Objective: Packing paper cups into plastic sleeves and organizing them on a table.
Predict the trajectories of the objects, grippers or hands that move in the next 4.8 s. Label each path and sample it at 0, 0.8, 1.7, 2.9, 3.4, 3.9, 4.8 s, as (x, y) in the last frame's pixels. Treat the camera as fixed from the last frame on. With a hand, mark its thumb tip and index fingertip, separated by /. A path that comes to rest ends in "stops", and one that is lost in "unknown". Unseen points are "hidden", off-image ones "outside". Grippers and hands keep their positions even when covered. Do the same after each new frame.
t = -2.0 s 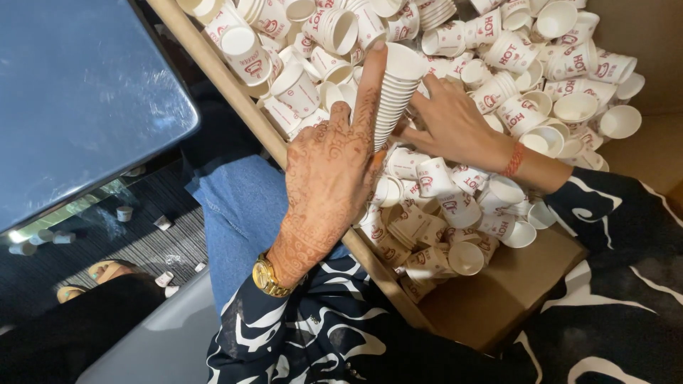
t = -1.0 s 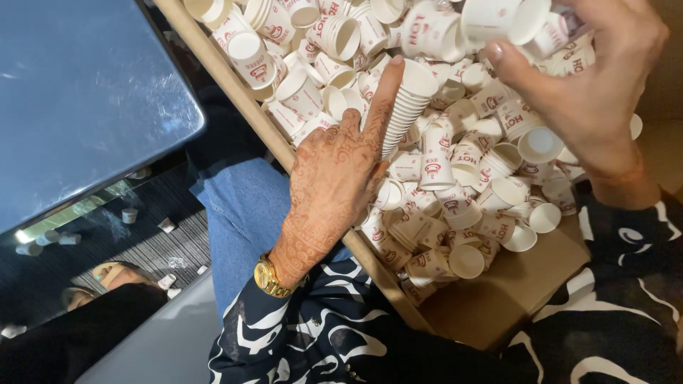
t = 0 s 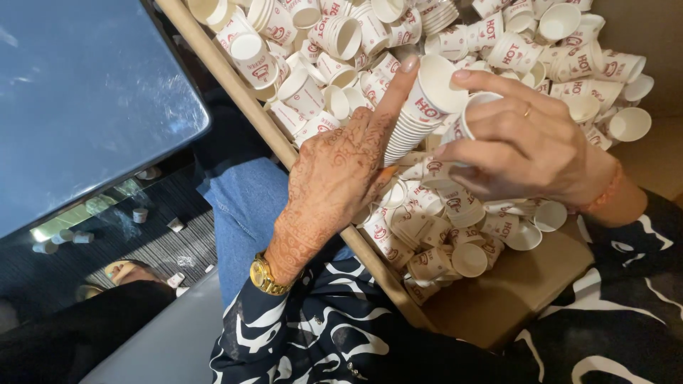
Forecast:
tall stack of paper cups: (414, 126) (411, 139) outside (3, 204) stops
white paper cup with red print: (473, 117) (450, 89) hidden hidden hidden hidden hidden
clear plastic sleeve: hidden hidden hidden hidden outside (353, 149) outside
left hand: (412, 164)/(399, 68) (378, 171)/(409, 88) outside/(42, 91) outside outside (290, 211)/(308, 145) outside
right hand: (442, 149)/(446, 145) (414, 192)/(427, 77) (459, 105)/(490, 33) (451, 110)/(455, 86) (444, 99)/(450, 65) (403, 110)/(372, 87) outside

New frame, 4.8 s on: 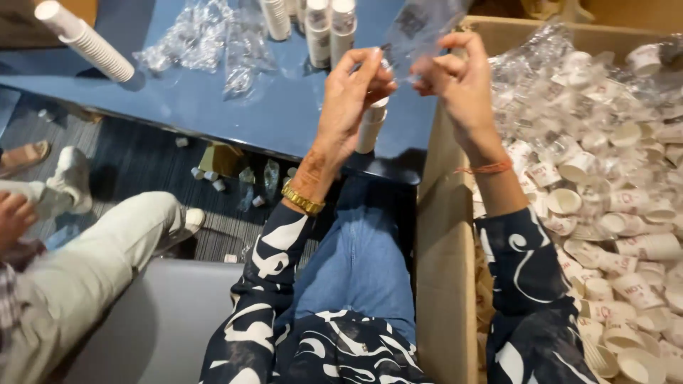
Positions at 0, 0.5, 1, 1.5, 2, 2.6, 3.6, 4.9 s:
tall stack of paper cups: (370, 124) (370, 124) (366, 121) (368, 107) (367, 113) (324, 114) (326, 115) (318, 105)
clear plastic sleeve: (422, 30) (370, 51) (369, 111) (370, 102) (371, 111) (328, 112) (332, 114) (325, 104)
left hand: (375, 56)/(380, 60) (349, 89)/(349, 98) (349, 130)/(341, 131) (351, 124)/(343, 124) (380, 132)/(357, 101) (325, 113)/(338, 116) (354, 156)/(330, 136) (331, 137)/(325, 109)
right hand: (425, 60)/(442, 45) (387, 101)/(384, 92) (378, 146)/(386, 128) (363, 129)/(369, 92) (366, 142)/(368, 126) (342, 157)/(337, 108) (358, 135)/(358, 110) (341, 134)/(342, 122)

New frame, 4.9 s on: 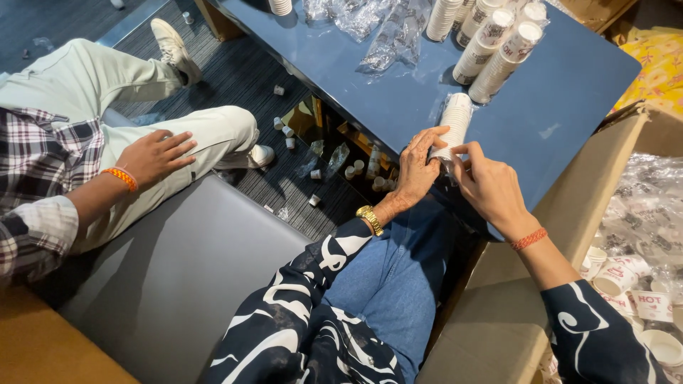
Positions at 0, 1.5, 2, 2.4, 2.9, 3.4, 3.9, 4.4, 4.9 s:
tall stack of paper cups: (451, 128) (454, 130) (454, 111) (464, 71) (468, 66) (460, 67) stops
clear plastic sleeve: (451, 126) (454, 128) (454, 108) (464, 69) (469, 64) (461, 65) stops
left hand: (436, 158)/(447, 129) (446, 170)/(447, 158) (440, 156)/(426, 129) (446, 103)/(427, 70) (451, 108)/(433, 72) (457, 108)/(438, 74) stops
right hand: (453, 163)/(460, 152) (455, 161)/(469, 154) (444, 162)/(452, 156) (445, 172)/(451, 163) (444, 173)/(452, 165) (447, 173)/(457, 165) (447, 173)/(458, 163) stops

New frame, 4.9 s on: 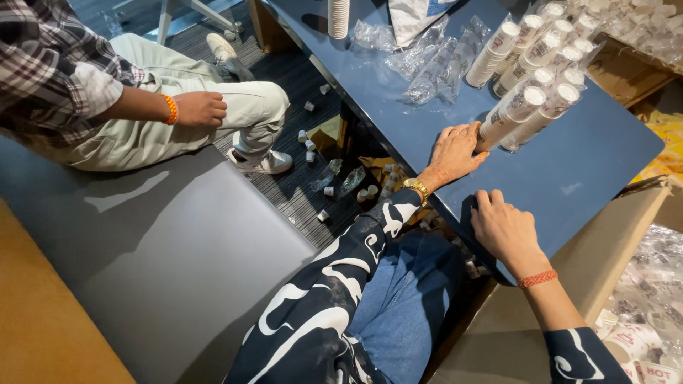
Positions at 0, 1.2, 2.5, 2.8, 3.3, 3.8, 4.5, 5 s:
tall stack of paper cups: (510, 118) (505, 113) (496, 127) stops
clear plastic sleeve: (511, 116) (505, 111) (497, 127) stops
left hand: (486, 154)/(477, 122) (484, 148)/(476, 120) (488, 151)/(463, 119) (484, 153)/(459, 120) (481, 155)/(459, 123) (478, 161)/(458, 130) stops

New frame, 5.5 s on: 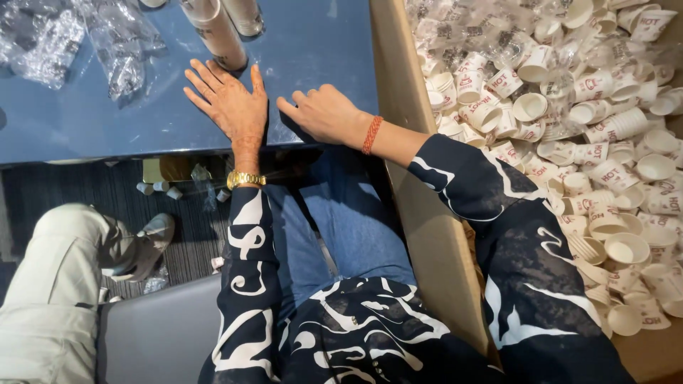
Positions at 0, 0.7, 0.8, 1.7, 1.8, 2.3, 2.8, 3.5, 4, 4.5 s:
left hand: (255, 66)/(204, 59) (256, 63)/(204, 55) (255, 65)/(203, 56) (265, 67)/(216, 59) (267, 66)/(218, 59) (267, 67)/(220, 59) (265, 68)/(217, 61) (264, 62)/(213, 55) (271, 57)/(225, 48) (275, 60)/(226, 48)
right hand: (302, 116)/(287, 98) (294, 108)/(285, 96) (294, 110)/(284, 97) (306, 116)/(295, 101) (309, 119)/(298, 102) (317, 120)/(297, 97) (319, 126)/(297, 102) (320, 118)/(296, 95) (324, 113)/(302, 93) (325, 114)/(304, 94)

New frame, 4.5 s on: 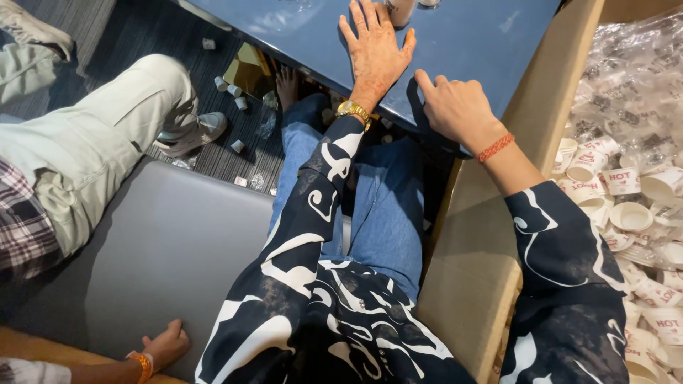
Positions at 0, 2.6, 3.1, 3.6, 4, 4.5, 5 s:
white paper cup with red print: hidden hidden hidden hidden (630, 135) (617, 201) (613, 203)
short stack of paper cups: hidden hidden hidden hidden hidden (657, 229) (652, 209)
right hand: (431, 102)/(424, 73) (429, 111)/(419, 74) (458, 102)/(453, 67) (635, 103)/(631, 105) (613, 163)/(633, 143) (617, 220)/(662, 187) (640, 229)/outside

